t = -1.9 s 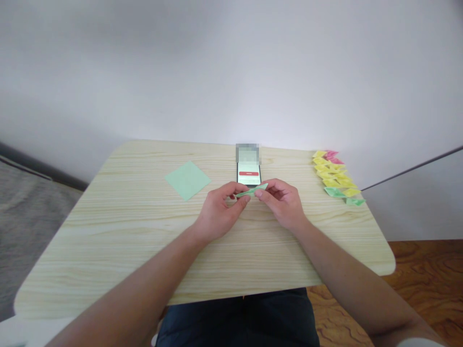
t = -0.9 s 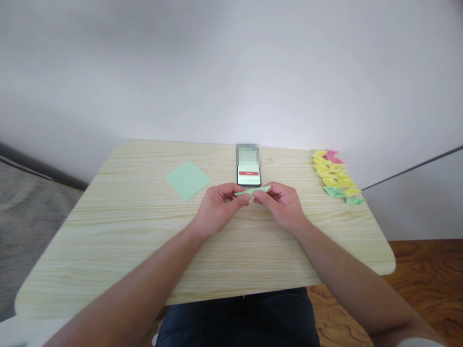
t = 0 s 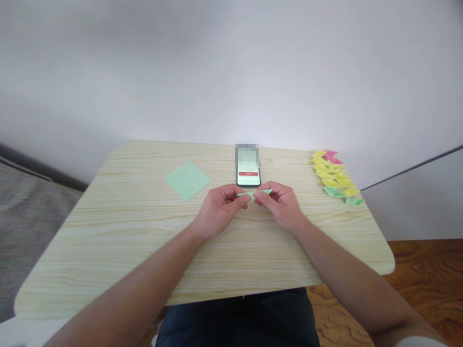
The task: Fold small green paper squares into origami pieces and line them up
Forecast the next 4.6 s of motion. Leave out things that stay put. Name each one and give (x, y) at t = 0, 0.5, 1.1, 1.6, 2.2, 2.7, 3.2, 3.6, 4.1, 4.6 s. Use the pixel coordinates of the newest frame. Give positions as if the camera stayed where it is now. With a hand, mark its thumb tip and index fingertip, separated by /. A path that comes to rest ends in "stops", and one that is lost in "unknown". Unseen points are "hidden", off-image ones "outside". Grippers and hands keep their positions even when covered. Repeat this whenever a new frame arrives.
left hand: (251, 198)/(249, 203) (251, 197)/(248, 203) (249, 196)/(248, 203) (247, 194)/(243, 200) (243, 190)/(240, 199) (241, 189)/(239, 195) (238, 186)/(236, 193) (239, 186)/(237, 192) (249, 196)/(245, 199) (251, 198)/(247, 198)

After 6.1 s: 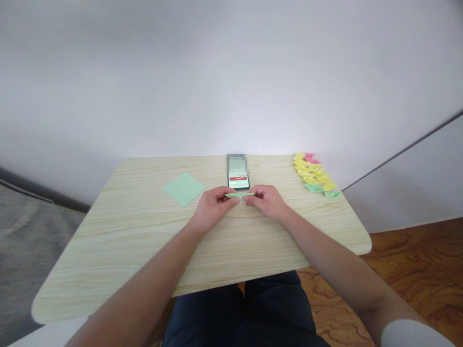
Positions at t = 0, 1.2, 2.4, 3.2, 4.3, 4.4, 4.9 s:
folded green origami piece: (240, 195) (247, 206) (246, 205) (250, 207) (332, 195) stops
left hand: (240, 200)/(238, 195) (240, 208)/(245, 210) (240, 208)/(243, 209) (239, 209)/(244, 210) (241, 206)/(244, 198) (241, 206)/(244, 199) (224, 190)/(225, 186)
right hand: (244, 198)/(248, 203) (255, 205)/(250, 205) (251, 208)/(248, 208) (264, 209)/(257, 208) (329, 196)/(324, 195) (331, 196)/(324, 194) (290, 197)/(284, 197)

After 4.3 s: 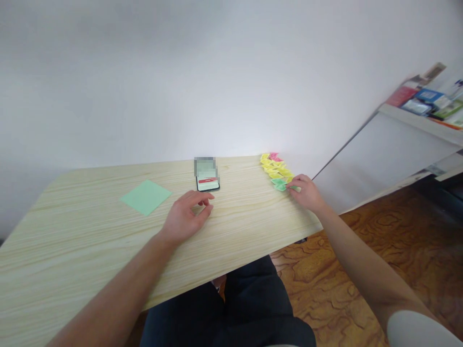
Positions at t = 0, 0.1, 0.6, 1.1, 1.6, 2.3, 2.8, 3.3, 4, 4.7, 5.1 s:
stack of green paper squares: (146, 197) (146, 197) (146, 197) (154, 197) (149, 195) (161, 218) (166, 226) (161, 227) (158, 226) stops
left hand: (210, 207)/(213, 199) (210, 207)/(213, 200) (190, 193)/(192, 189) (158, 205)/(151, 193) (152, 197)/(153, 191) (164, 214)/(168, 220) (173, 222)/(175, 225) (174, 224)/(179, 223) (171, 227)/(175, 227) (173, 228)/(169, 228) (174, 229)/(169, 229)
right hand: (291, 189)/(287, 188) (292, 188)/(287, 187) (256, 192)/(250, 193) (194, 215)/(187, 210) (158, 199)/(163, 196) (159, 205)/(173, 215) (162, 212)/(180, 220) (164, 210)/(180, 219) (163, 214)/(179, 220) (164, 215)/(176, 219) (165, 216)/(176, 219)

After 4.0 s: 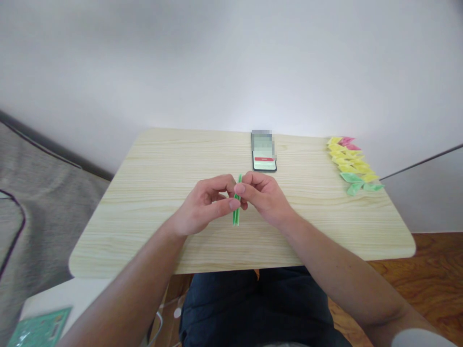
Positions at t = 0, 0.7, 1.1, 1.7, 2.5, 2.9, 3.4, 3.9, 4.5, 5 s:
stack of green paper squares: (237, 203) (235, 201) (234, 200) (234, 200) (226, 192) (204, 181) (182, 155) (193, 173) stops
green paper square: hidden (239, 200) (240, 200) (240, 200) (242, 195) (257, 199) (271, 202) (272, 203) (280, 204) (274, 204)
left hand: (239, 204)/(240, 203) (240, 204)/(234, 203) (240, 206)/(233, 204) (239, 206)/(235, 203) (229, 193)/(235, 191) (193, 177)/(195, 175) (181, 173)/(184, 170) (190, 188)/(196, 182) (267, 202)/(276, 195) (266, 200)/(264, 201)
right hand: (235, 189)/(246, 197) (236, 190)/(243, 195) (236, 190)/(243, 195) (236, 190)/(244, 196) (241, 183)/(251, 193) (267, 188)/(276, 191) (279, 192)/(281, 187) (282, 191)/(280, 176) (289, 192)/(288, 184) (293, 192)/(288, 187)

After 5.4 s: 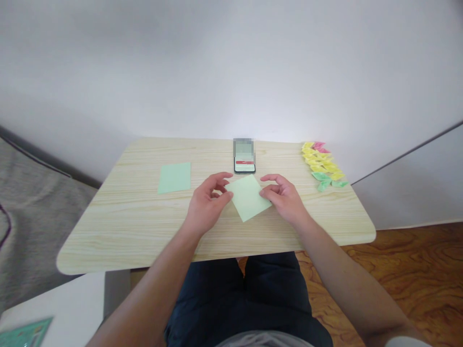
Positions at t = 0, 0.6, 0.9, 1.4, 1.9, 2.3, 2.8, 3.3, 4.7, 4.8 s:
green paper square: (248, 198) (248, 203) (249, 207) (247, 209) (245, 208) (244, 209) (243, 208) (244, 209) (248, 206) (248, 207)
left hand: (231, 194)/(231, 176) (240, 209)/(242, 208) (243, 221)/(245, 216) (234, 219)/(239, 218) (229, 221)/(238, 217) (227, 225)/(238, 218) (227, 224)/(237, 212) (230, 228)/(242, 214) (239, 211)/(241, 214) (239, 211)/(241, 213)
right hand: (261, 192)/(262, 181) (268, 196)/(267, 198) (265, 214)/(261, 212) (259, 206)/(256, 207) (254, 202)/(252, 203) (250, 203)/(252, 205) (249, 203)/(251, 204) (249, 203)/(251, 204) (252, 201)/(255, 193) (252, 201)/(256, 196)

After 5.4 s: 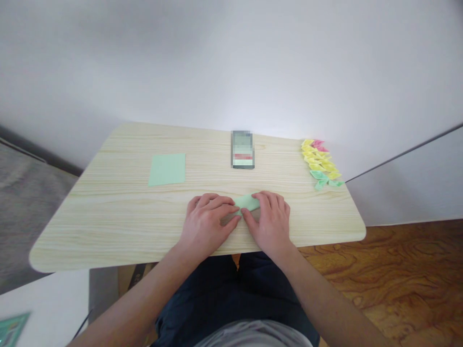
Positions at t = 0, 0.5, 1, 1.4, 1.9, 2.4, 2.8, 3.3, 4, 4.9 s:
green paper square: (246, 204) (248, 204) (248, 204) (247, 204) (247, 201) (258, 203) (254, 201) (247, 205) (247, 206) (240, 215)
left hand: (236, 214)/(239, 210) (236, 215)/(239, 211) (236, 216)/(238, 211) (239, 213)/(240, 211) (239, 207)/(240, 210) (244, 206)/(248, 201) (243, 205)/(250, 204) (244, 212)/(247, 214) (243, 214)/(247, 215) (230, 229)/(240, 224)
right hand: (246, 210)/(253, 197) (253, 208)/(261, 195) (265, 204)/(268, 191) (262, 206)/(257, 202) (258, 211)/(253, 203) (255, 197)/(255, 192) (252, 191)/(251, 179) (258, 217)/(254, 215) (257, 217)/(253, 215) (241, 211)/(242, 211)

